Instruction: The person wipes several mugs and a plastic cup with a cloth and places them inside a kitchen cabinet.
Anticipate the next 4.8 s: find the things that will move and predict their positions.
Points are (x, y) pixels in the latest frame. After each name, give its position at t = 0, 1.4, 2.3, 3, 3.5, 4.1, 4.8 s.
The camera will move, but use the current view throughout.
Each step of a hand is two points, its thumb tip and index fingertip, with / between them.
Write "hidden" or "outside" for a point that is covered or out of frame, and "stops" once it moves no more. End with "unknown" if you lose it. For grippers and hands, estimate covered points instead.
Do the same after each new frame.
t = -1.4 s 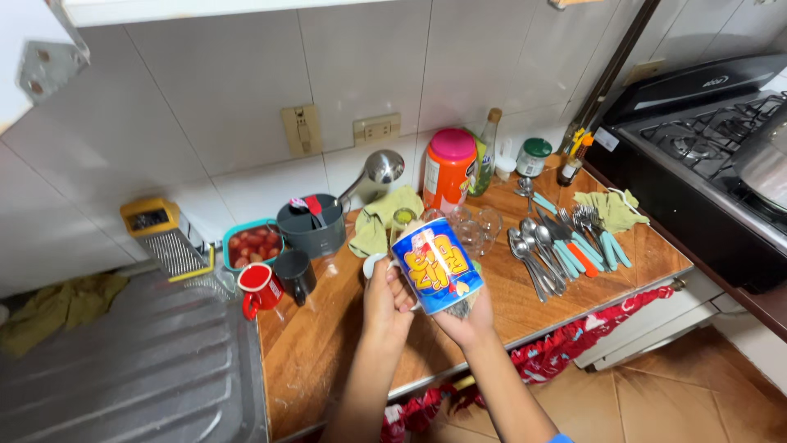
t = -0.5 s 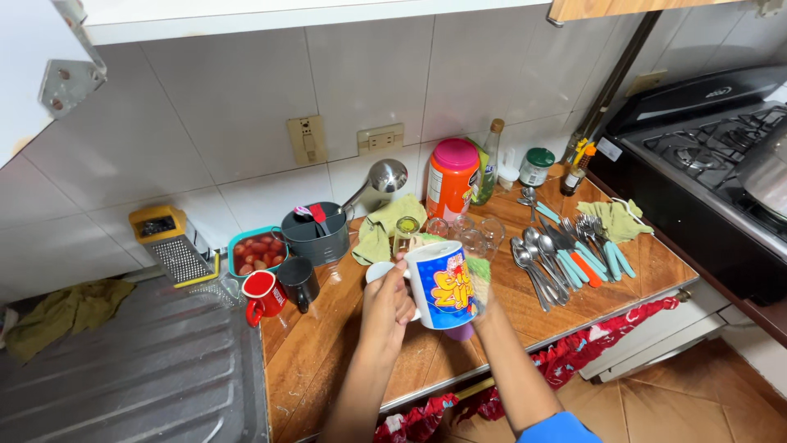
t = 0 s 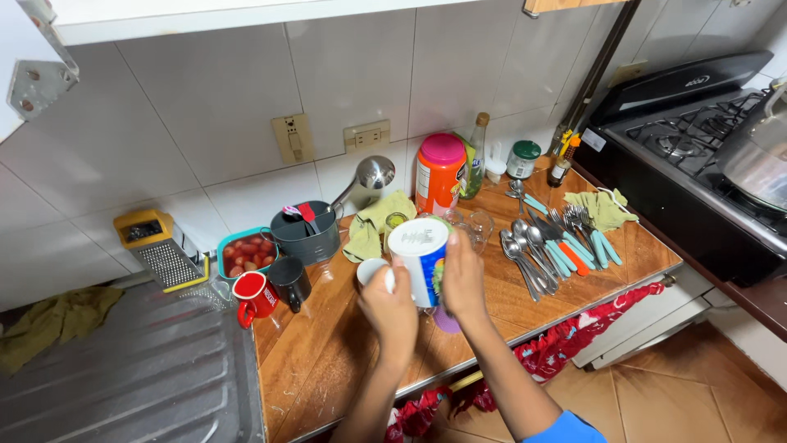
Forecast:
blue and white cartoon mug: (419, 261) (422, 260) (423, 280) (417, 284) (404, 280) (399, 268) (434, 282)
green and beige cloth: (443, 273) (454, 287) (437, 328) (459, 329) (443, 327) (434, 278) (470, 262)
left hand: (396, 262)/(403, 291) (376, 254)/(389, 277) (411, 258)/(400, 249) (409, 288)/(379, 237) (393, 282)/(372, 242) (415, 267)/(386, 241) (456, 270)/(418, 237)
right hand: (456, 234)/(440, 227) (464, 263)/(439, 253) (411, 325)/(403, 303) (443, 329)/(424, 297) (429, 326)/(417, 296) (421, 319)/(424, 256) (472, 306)/(470, 236)

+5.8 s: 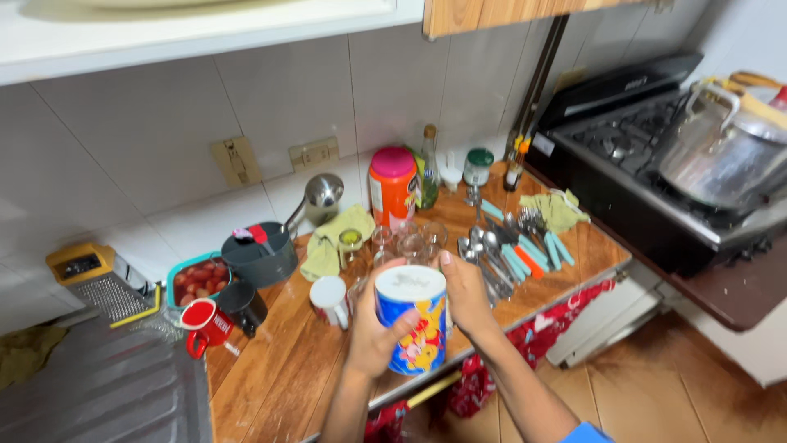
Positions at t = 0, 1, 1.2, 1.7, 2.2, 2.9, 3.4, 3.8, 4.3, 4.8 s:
blue and white cartoon mug: (412, 319) (402, 319) (404, 322) (378, 319) (369, 297) (368, 301) (404, 285) (391, 293) (392, 302) (401, 298)
green and beige cloth: (448, 308) (442, 320) (437, 292) (422, 299) (397, 301) (398, 294) (439, 318) (425, 332) (468, 274) (420, 272)
left hand: (417, 318)/(404, 265) (393, 307)/(401, 274) (407, 324)/(393, 271) (356, 324)/(357, 270) (360, 291)/(350, 261) (372, 282)/(346, 267) (354, 277)/(344, 252) (349, 285)/(349, 297) (352, 288)/(345, 317) (389, 299)/(402, 323)
right hand: (448, 255)/(435, 285) (436, 282)/(437, 290) (442, 257)/(424, 281) (442, 284)/(418, 277) (392, 353)/(389, 302) (390, 320)/(397, 272) (434, 282)/(418, 259) (423, 278)/(404, 276) (508, 269)/(501, 255) (427, 295)/(432, 247)

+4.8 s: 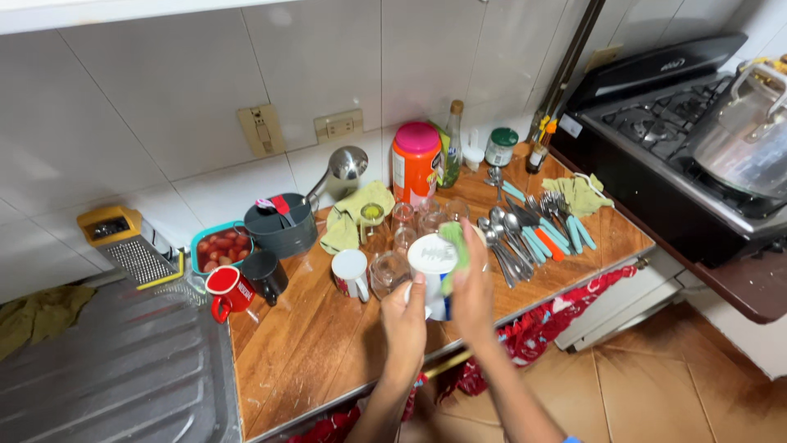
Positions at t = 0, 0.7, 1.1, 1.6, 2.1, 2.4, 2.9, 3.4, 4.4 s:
blue and white cartoon mug: (432, 276) (436, 275) (425, 251) (424, 255) (425, 257) (424, 276) (455, 289) (422, 258) (441, 266)
green and beige cloth: (456, 250) (469, 265) (463, 247) (458, 247) (457, 235) (454, 275) (461, 240) (463, 293) (454, 316)
left hand: (420, 277)/(432, 301) (411, 268)/(414, 286) (406, 261)/(425, 285) (419, 263)/(423, 292) (413, 266)/(412, 294) (386, 271)/(381, 303) (429, 283)/(419, 314) (375, 256)/(382, 289) (389, 262)/(390, 301)
right hand: (464, 272)/(468, 225) (466, 262)/(450, 242) (444, 297)/(439, 260) (434, 293)/(430, 265) (436, 267)/(454, 220) (457, 279)/(454, 245) (473, 228)/(441, 217) (476, 273)/(457, 252) (422, 316)/(432, 295)

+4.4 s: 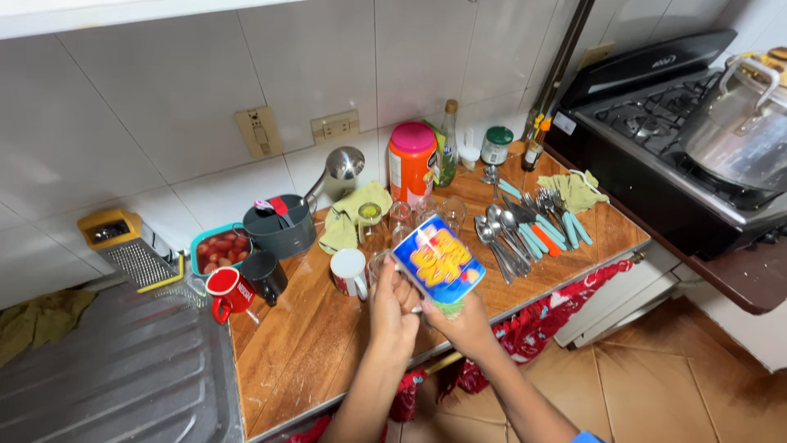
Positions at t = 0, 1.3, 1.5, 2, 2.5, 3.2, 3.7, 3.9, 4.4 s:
blue and white cartoon mug: (437, 260) (424, 258) (430, 261) (421, 266) (421, 265) (408, 264) (401, 285) (389, 278) (407, 305)
green and beige cloth: (450, 309) (440, 322) (444, 322) (453, 320) (445, 315) (433, 307) (417, 261) (415, 265) (404, 247)
left hand: (386, 256)/(387, 295) (423, 277)/(380, 206) (393, 265)/(379, 210) (390, 279)/(369, 196) (423, 270)/(404, 218) (405, 250)/(393, 231) (376, 246)/(392, 247) (385, 263)/(374, 247) (417, 299)/(398, 264)
right hand: (419, 309)/(429, 289) (423, 301)/(425, 261) (416, 301)/(423, 275) (456, 293)/(440, 260) (410, 309)/(409, 280) (413, 311)/(404, 298) (428, 286)/(403, 254) (422, 295)/(401, 259) (422, 274)/(401, 235)

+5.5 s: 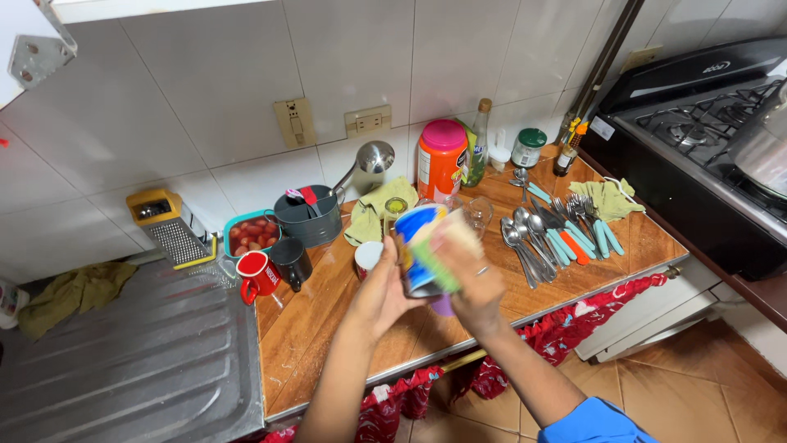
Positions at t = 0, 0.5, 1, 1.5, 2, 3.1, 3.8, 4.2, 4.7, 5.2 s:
blue and white cartoon mug: (419, 250) (391, 272) (407, 281) (399, 278) (381, 249) (372, 264) (395, 203) (419, 91) outside outside
green and beige cloth: (445, 250) (461, 252) (437, 244) (440, 257) (420, 287) (395, 246) (436, 221) (474, 134) outside outside
left hand: (391, 229)/(420, 235) (355, 251)/(382, 248) (399, 260)/(393, 242) (371, 255)/(392, 240) (384, 244)/(355, 224) (363, 224)/(387, 208) (435, 202)/(352, 173) (474, 115)/(365, 40) outside outside
right hand: (443, 263)/(435, 252) (471, 259)/(455, 228) (444, 214)/(425, 227) (443, 218)/(417, 228) (419, 263)/(401, 253) (404, 276)/(376, 230) (450, 217)/(422, 196) (454, 155)/(448, 142) outside outside

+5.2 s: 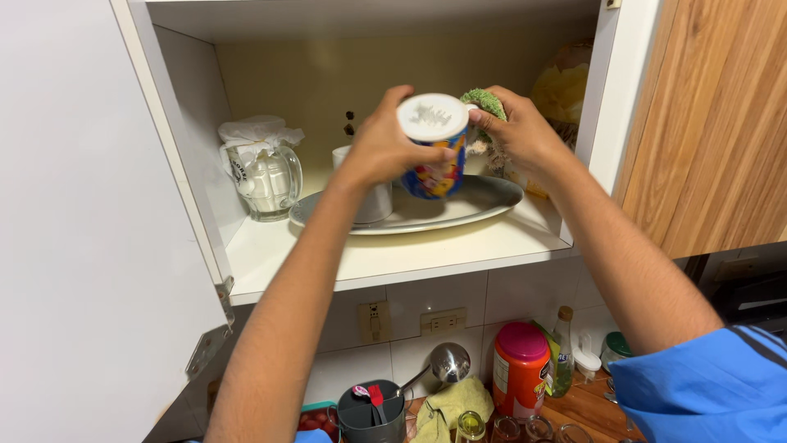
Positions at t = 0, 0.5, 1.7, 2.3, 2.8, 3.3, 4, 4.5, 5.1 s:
blue and white cartoon mug: (432, 145) (449, 140) (418, 174) (413, 174) (419, 182) (419, 182) hidden hidden hidden
green and beige cloth: (483, 121) hidden (450, 196) (461, 186) (473, 175) (509, 429) outside outside outside
left hand: (456, 157)/(412, 86) (466, 94)/(416, 107) (398, 163)/(339, 133) (390, 162)/(354, 109) (425, 183)/(407, 157) (505, 402)/(489, 395) outside outside outside
right hand: (461, 110)/(464, 105) (433, 155)/(460, 85) (414, 177)/(431, 136) (416, 188)/(437, 115) (478, 186)/(484, 136) (525, 391)/(510, 389) outside outside outside

